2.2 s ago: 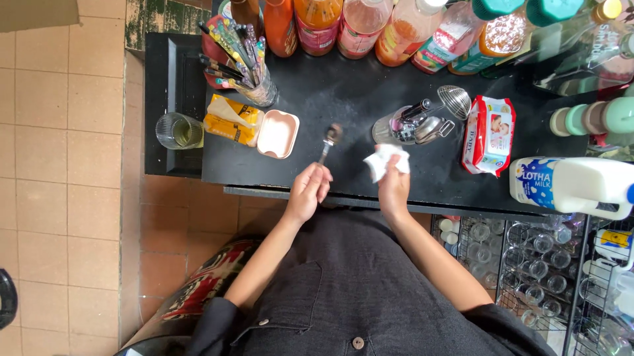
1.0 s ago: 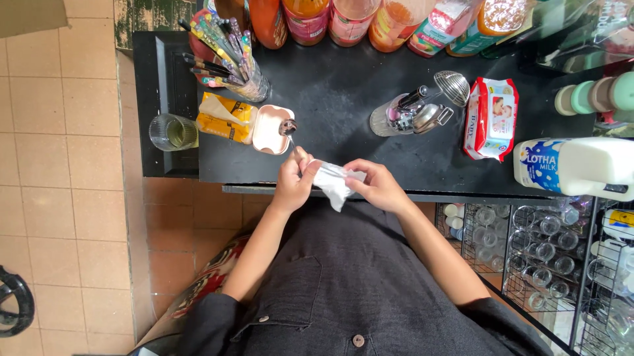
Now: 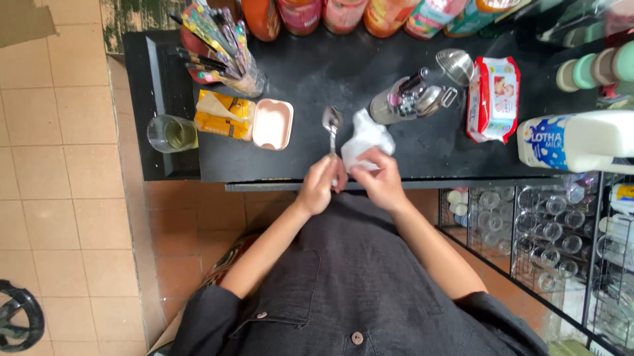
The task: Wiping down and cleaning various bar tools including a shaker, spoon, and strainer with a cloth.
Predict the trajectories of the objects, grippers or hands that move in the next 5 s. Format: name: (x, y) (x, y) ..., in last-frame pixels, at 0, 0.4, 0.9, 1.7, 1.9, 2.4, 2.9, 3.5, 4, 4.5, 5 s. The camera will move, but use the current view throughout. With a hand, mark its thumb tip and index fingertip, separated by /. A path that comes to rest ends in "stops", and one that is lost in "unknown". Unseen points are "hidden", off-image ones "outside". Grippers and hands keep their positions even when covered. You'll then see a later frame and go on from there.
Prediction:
small metal spoon: (333, 140) (354, 159) (338, 161) (312, 164) (305, 165) hidden hidden hidden (359, 161) (371, 165) (366, 156)
white wipe cloth: (367, 140) (356, 149) (336, 173) (327, 177) (323, 178) (342, 175) (381, 155) (367, 153) (371, 151) (389, 154) (387, 154)
left hand: (330, 160)/(337, 174) (349, 176)/(354, 185) (321, 164)/(307, 163) (316, 164)/(312, 163) (305, 153)/(300, 151) (334, 154)/(331, 154) (370, 179)/(370, 165) (358, 170)/(359, 172) (355, 169)/(353, 176) (357, 163)/(365, 183) (360, 163)/(359, 164)
right hand: (354, 169)/(356, 163) (357, 164)/(351, 161) (340, 181)/(334, 177) (324, 183)/(318, 177) (324, 184)/(318, 183) (342, 176)/(335, 174) (376, 154)/(374, 147) (367, 164)/(362, 149) (367, 155)/(366, 142) (384, 154)/(385, 144) (383, 146)/(380, 140)

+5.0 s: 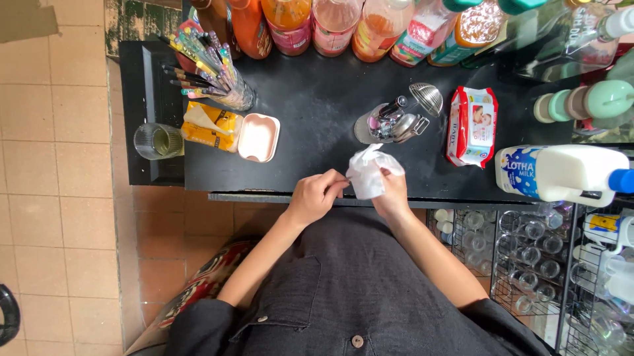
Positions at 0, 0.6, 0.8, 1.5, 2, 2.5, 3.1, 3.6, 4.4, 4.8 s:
small metal spoon: (351, 173) (345, 162) (340, 160) (348, 167) (353, 172) (334, 155) (332, 157) (339, 176) (335, 169) (333, 164)
white wipe cloth: (371, 171) (344, 164) (345, 164) (352, 149) (386, 146) (357, 155) (349, 151) (360, 158) (367, 158) (384, 146)
left hand: (344, 180)/(342, 181) (334, 176)/(339, 176) (327, 177)/(330, 178) (319, 173)/(327, 186) (339, 178)/(340, 178) (318, 172)/(329, 175) (315, 170)/(324, 175) (328, 185)/(331, 181) (339, 188)/(342, 179) (318, 182)/(321, 178)
right hand: (368, 164)/(365, 157) (340, 168)/(334, 167) (343, 168)/(339, 167) (336, 166)/(333, 162) (373, 154)/(374, 153) (352, 169)/(349, 170) (385, 149)/(344, 139) (354, 162)/(352, 152) (362, 158)/(358, 153) (389, 142)/(382, 141)

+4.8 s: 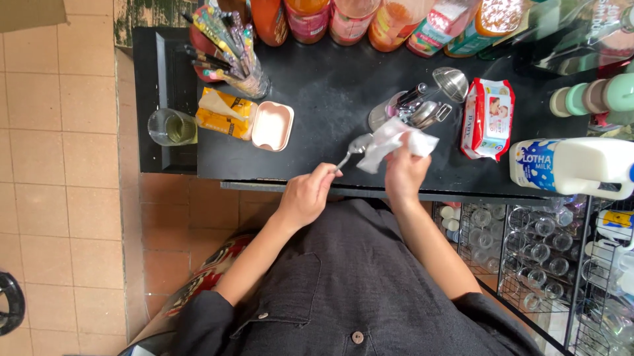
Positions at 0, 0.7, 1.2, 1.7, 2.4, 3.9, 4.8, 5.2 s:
small metal spoon: (348, 157) (345, 154) (343, 151) (381, 162) (305, 171) hidden hidden hidden
white wipe cloth: (396, 142) (347, 159) (402, 147) (360, 181) (323, 196) (373, 166) (365, 162) (395, 160)
left hand: (332, 174)/(336, 171) (332, 180)/(330, 184) (335, 174)/(342, 183) (348, 197)/(342, 195) (294, 151)/(297, 147) (352, 185)/(355, 199) (344, 189)/(345, 194) (360, 194)/(365, 200)
right hand: (401, 137)/(394, 137) (363, 152)/(344, 153) (417, 140)/(410, 130) (367, 176)/(352, 180) (312, 190)/(302, 202) (383, 140)/(368, 130) (363, 153)/(358, 136) (400, 145)/(390, 140)

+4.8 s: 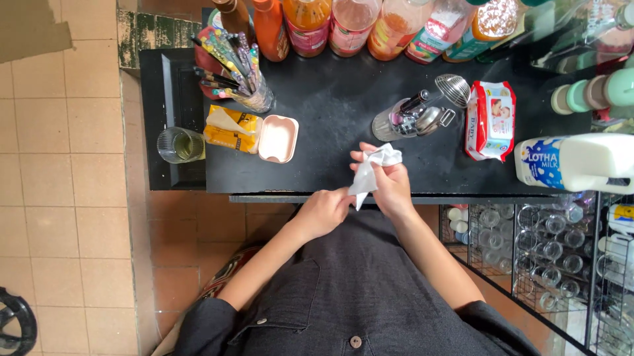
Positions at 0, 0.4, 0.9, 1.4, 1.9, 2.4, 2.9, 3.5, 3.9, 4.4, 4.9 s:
small metal spoon: hidden hidden hidden hidden hidden hidden (323, 178) (310, 180) (320, 174) (344, 142) (343, 143)
white wipe cloth: (371, 170) (401, 166) (403, 160) (410, 166) (391, 158) (361, 155) (345, 161) (329, 161) (355, 157) (399, 169) (420, 179)
black-handled probe thermometer: (413, 102) (413, 102) (413, 102) (413, 102) (413, 102) (413, 102) (413, 102) (413, 102) (413, 102) (413, 102) (398, 99)
left hand: (352, 197)/(353, 203) (369, 202)/(373, 207) (389, 191)/(393, 195) (390, 189)/(394, 195) (372, 182)/(375, 183) (336, 184)/(342, 188) (317, 188)/(325, 191) (305, 190)/(313, 192) (312, 182)/(320, 183) (340, 162)/(338, 166) (420, 99)/(420, 73)
right hand: (369, 161)/(363, 145) (405, 151)/(395, 147) (409, 151)/(398, 137) (408, 155)/(400, 142) (393, 146)/(380, 141) (359, 149)/(358, 138) (338, 159)/(338, 147) (326, 156)/(322, 148) (355, 152)/(358, 141) (400, 161)/(394, 153) (422, 168)/(414, 164)

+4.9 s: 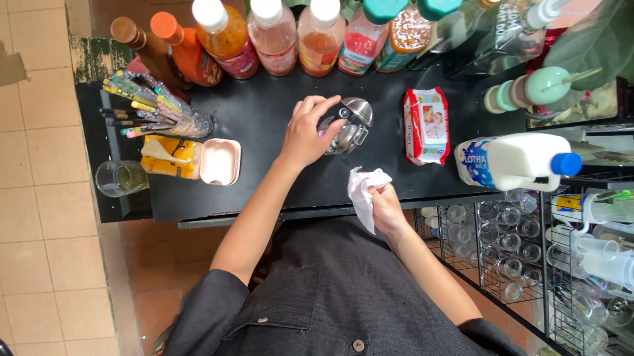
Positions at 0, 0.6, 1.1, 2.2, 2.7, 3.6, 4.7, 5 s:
white wipe cloth: (366, 193) (331, 197) (291, 177) (318, 191) (334, 192) (318, 187) (341, 186) (327, 197)
black-handled probe thermometer: (335, 118) (271, 124) (294, 186) (304, 194) (324, 197) (329, 184) (319, 197) (321, 196)
left hand: (339, 121)/(336, 98) (231, 133)/(238, 125) (274, 206)/(273, 192) (293, 209)/(289, 199) (322, 210)/(320, 198) (311, 222)/(313, 204) (300, 221)/(300, 203) (309, 214)/(307, 201)
right hand: (366, 182)/(359, 179) (338, 184)/(327, 179) (294, 168)/(280, 162) (316, 185)/(303, 175) (332, 195)/(318, 180) (325, 203)/(315, 197) (340, 187)/(333, 176) (326, 203)/(319, 196)

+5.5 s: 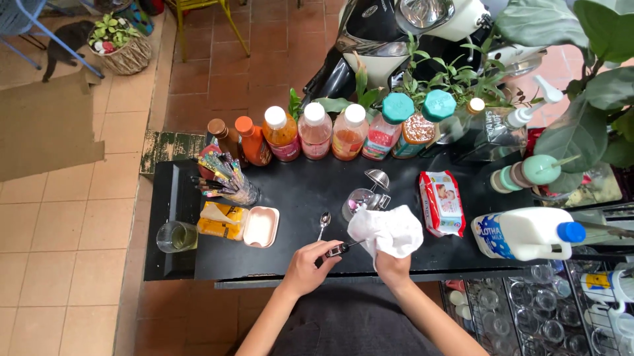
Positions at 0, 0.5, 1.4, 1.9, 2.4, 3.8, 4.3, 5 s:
white wipe cloth: (386, 231) (394, 224) (355, 240) (409, 231) (438, 206) (396, 196) (360, 207) (436, 191)
black-handled probe thermometer: (347, 247) (316, 244) (342, 253) (372, 246) (363, 241) (322, 250) (354, 236) (303, 224)
left hand: (339, 259)/(340, 241) (311, 260)/(312, 242) (339, 263)/(339, 245) (371, 254)/(371, 236) (357, 253)/(359, 237) (313, 266)/(314, 251) (348, 257)/(349, 242) (303, 239)/(298, 232)
right hand: (380, 239)/(381, 228) (383, 234)/(390, 220) (356, 254)/(349, 241) (398, 247)/(404, 229) (423, 220)/(431, 207) (367, 210)/(368, 194) (358, 232)/(352, 233) (420, 208)/(417, 204)

